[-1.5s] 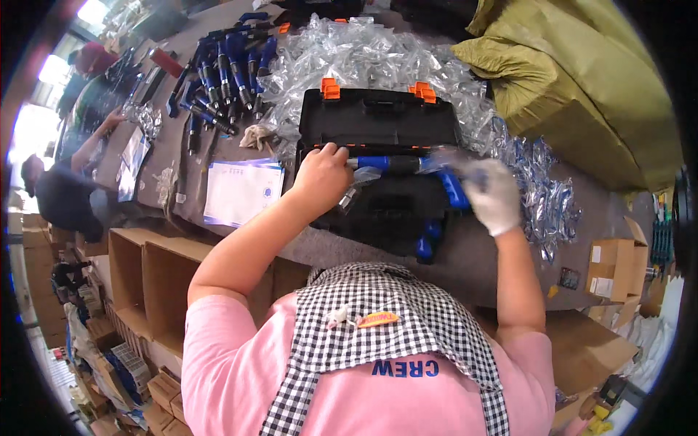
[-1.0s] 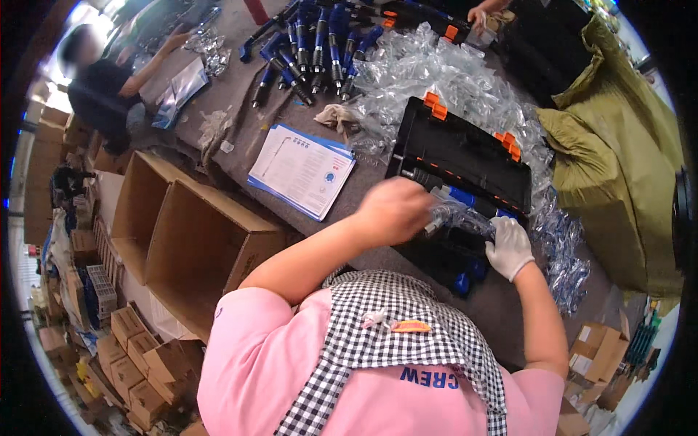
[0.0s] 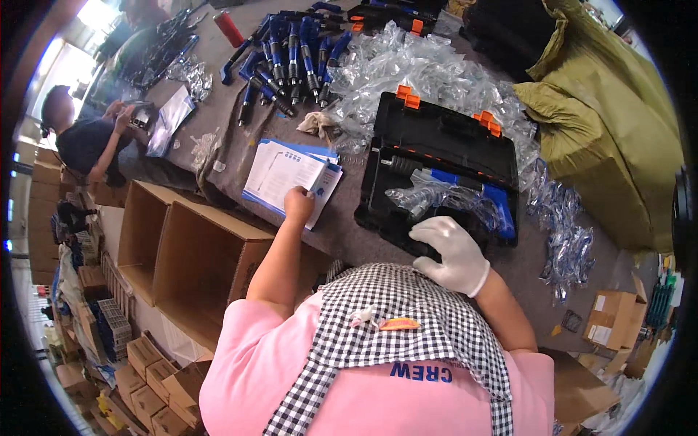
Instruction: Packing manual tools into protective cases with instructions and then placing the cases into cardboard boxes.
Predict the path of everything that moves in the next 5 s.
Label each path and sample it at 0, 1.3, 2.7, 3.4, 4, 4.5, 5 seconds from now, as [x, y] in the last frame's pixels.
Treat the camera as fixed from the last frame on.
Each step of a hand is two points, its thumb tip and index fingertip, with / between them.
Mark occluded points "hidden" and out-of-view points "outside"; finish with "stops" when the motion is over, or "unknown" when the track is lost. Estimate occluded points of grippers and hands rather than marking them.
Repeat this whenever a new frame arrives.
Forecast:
black tool case with orange latches: [442, 169] [442, 169] [431, 172] [463, 186] [453, 194] [469, 170] [468, 151]
white and blue instruction sheet: [286, 178] [459, 179] [451, 162] hidden hidden hidden hidden
left hand: [311, 194]/[306, 195] [451, 157]/[458, 145] [397, 112]/[396, 94] [388, 193]/[415, 164] [445, 202]/[460, 186] [402, 164]/[422, 119] [417, 136]/[427, 103]
right hand: [420, 263]/[416, 236] [493, 181]/[487, 178] [453, 201]/[461, 188] [463, 202]/[467, 182] [504, 244]/[502, 210] [522, 205]/[529, 171] [522, 182]/[527, 148]

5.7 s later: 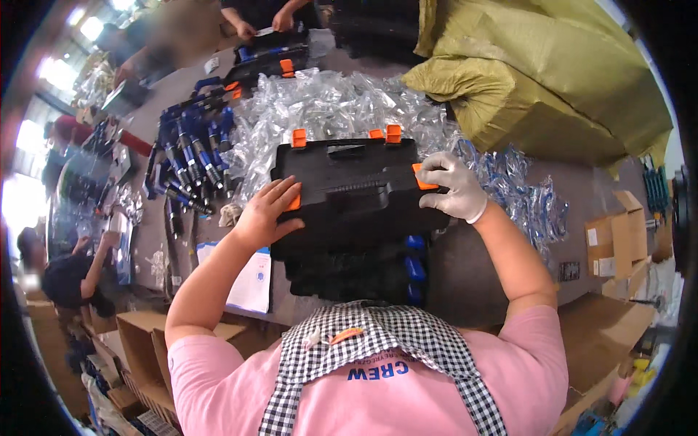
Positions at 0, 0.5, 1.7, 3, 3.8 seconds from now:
black tool case with orange latches: [358, 207] [344, 238] [246, 337] hidden hidden
left hand: [299, 224]/[298, 184] [370, 227]/[352, 236] [265, 343]/[262, 342] [249, 169]/[243, 168] [298, 250]/[303, 235]
right hand: [426, 208]/[423, 180] [420, 245]/[423, 223] [247, 365]/[250, 361] [488, 255]/[494, 250] [475, 184]/[488, 168]

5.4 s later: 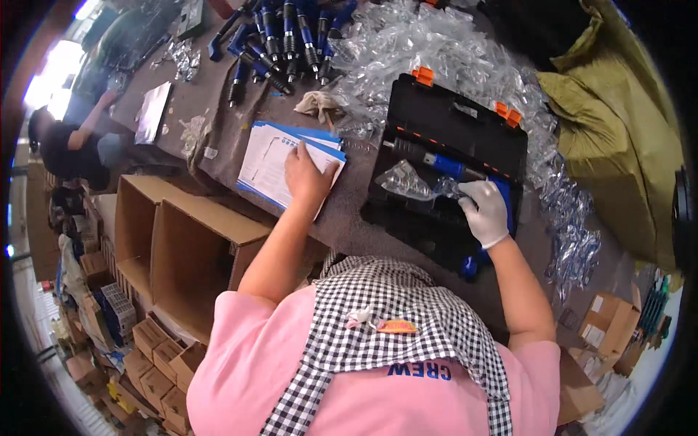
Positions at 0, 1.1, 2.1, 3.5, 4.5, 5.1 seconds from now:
black tool case with orange latches: [449, 161] [449, 161] [449, 161] [449, 161] [467, 183] [453, 183]
white and blue instruction sheet: [289, 169] [286, 163] [382, 101] [449, 162] hidden hidden
bagged safety glasses: [449, 190] hidden [464, 204] hidden hidden hidden
left hand: [332, 163]/[302, 142] [320, 177]/[311, 175] [447, 102]/[451, 110] [452, 160]/[452, 142] [409, 199]/[428, 159] [446, 191]/[465, 177]
right hand: [465, 201]/[463, 188] [434, 226]/[441, 194] [456, 130]/[456, 142] [487, 210]/[495, 171] [479, 192]/[477, 179] [500, 232]/[510, 211]

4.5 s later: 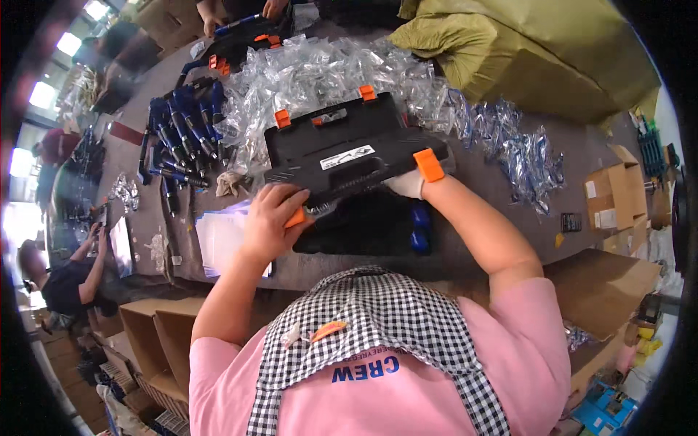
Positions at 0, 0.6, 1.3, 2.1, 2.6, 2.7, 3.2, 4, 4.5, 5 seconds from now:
black tool case with orange latches: [354, 174] [362, 184] [344, 169] [329, 195] [160, 379] [191, 374] [268, 316] hidden hidden hidden
black tool case with orange latches: [333, 129] [333, 129] [333, 129] [333, 129] [333, 129] [333, 129] [333, 129] [343, 154] stops
white and blue instruction sheet: [229, 242] [229, 242] [229, 242] [229, 242] [229, 242] [229, 242] [229, 242] [205, 194] [229, 231] [229, 231]
clear bag of small parts: hidden hidden hidden hidden hidden hidden hidden hidden [226, 121] [320, 216]
left hand: [306, 218]/[298, 179] [348, 192]/[356, 169] [276, 191]/[273, 156] [326, 201]/[315, 184] [175, 377]/[175, 375] [186, 367]/[192, 369] [287, 319]/[287, 322] [209, 205]/[214, 209] [231, 124]/[232, 126] [301, 235]/[311, 227]
right hand: [377, 174]/[372, 163] [427, 193]/[416, 171] [415, 170]/[401, 139] [399, 189]/[377, 180] [286, 315]/[258, 318] [270, 336]/[242, 338] [242, 336]/[238, 335] [410, 171]/[419, 152] [484, 176]/[489, 175] [492, 137]/[512, 132]

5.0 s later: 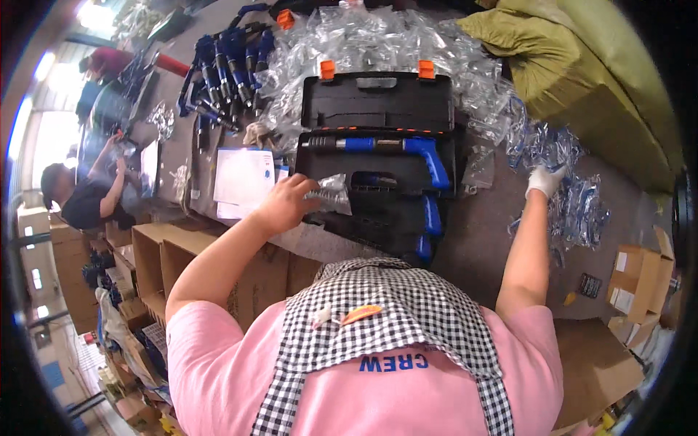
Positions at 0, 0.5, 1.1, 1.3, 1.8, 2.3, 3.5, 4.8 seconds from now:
black tool case with orange latches: [376, 136] [376, 136] [376, 136] [376, 136] [376, 136] [376, 136] [376, 144] [376, 159]
white and blue instruction sheet: [244, 178] [244, 178] [244, 178] [244, 178] [244, 178] [266, 181] [358, 137] hidden
clear bag of small parts: [330, 194] [338, 158] [324, 157] [326, 162] [331, 176] [331, 176] hidden hidden
bagged safety glasses: [548, 161] [374, 160] [365, 160] [379, 165] [395, 176] [395, 176] hidden hidden
left hand: [305, 209]/[317, 204] [321, 170]/[325, 169] [350, 174]/[348, 167] [354, 169]/[353, 173] [281, 154]/[249, 143] [271, 159]/[264, 170] [318, 85]/[314, 90] [358, 180]/[358, 160]
right hand: [542, 162]/[565, 164] [396, 164]/[394, 152] [400, 162]/[389, 157] [410, 169]/[398, 163] [422, 185]/[414, 153] [270, 215]/[284, 162] [390, 173]/[387, 157] [441, 205]/[447, 142]

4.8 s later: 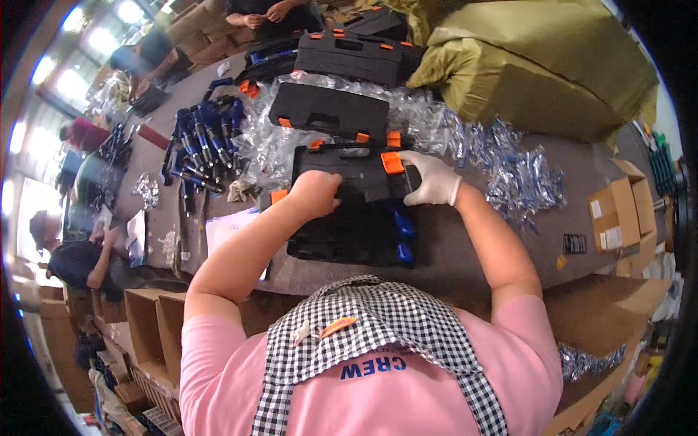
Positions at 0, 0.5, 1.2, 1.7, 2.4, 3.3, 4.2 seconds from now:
black tool case with orange latches: [347, 183] [353, 198] [350, 204] [327, 236] [225, 343] hidden hidden
left hand: [335, 203]/[332, 186] [343, 203]/[339, 186] [305, 223]/[300, 194] [326, 244]/[320, 242] [230, 346]/[228, 345] [231, 244]/[229, 248] [286, 171]/[276, 174]
right hand: [408, 203]/[399, 153] [405, 192]/[384, 157] [409, 194]/[399, 178] [388, 226]/[362, 214] [258, 257]/[238, 251] [406, 219]/[417, 196] [477, 202]/[488, 205]

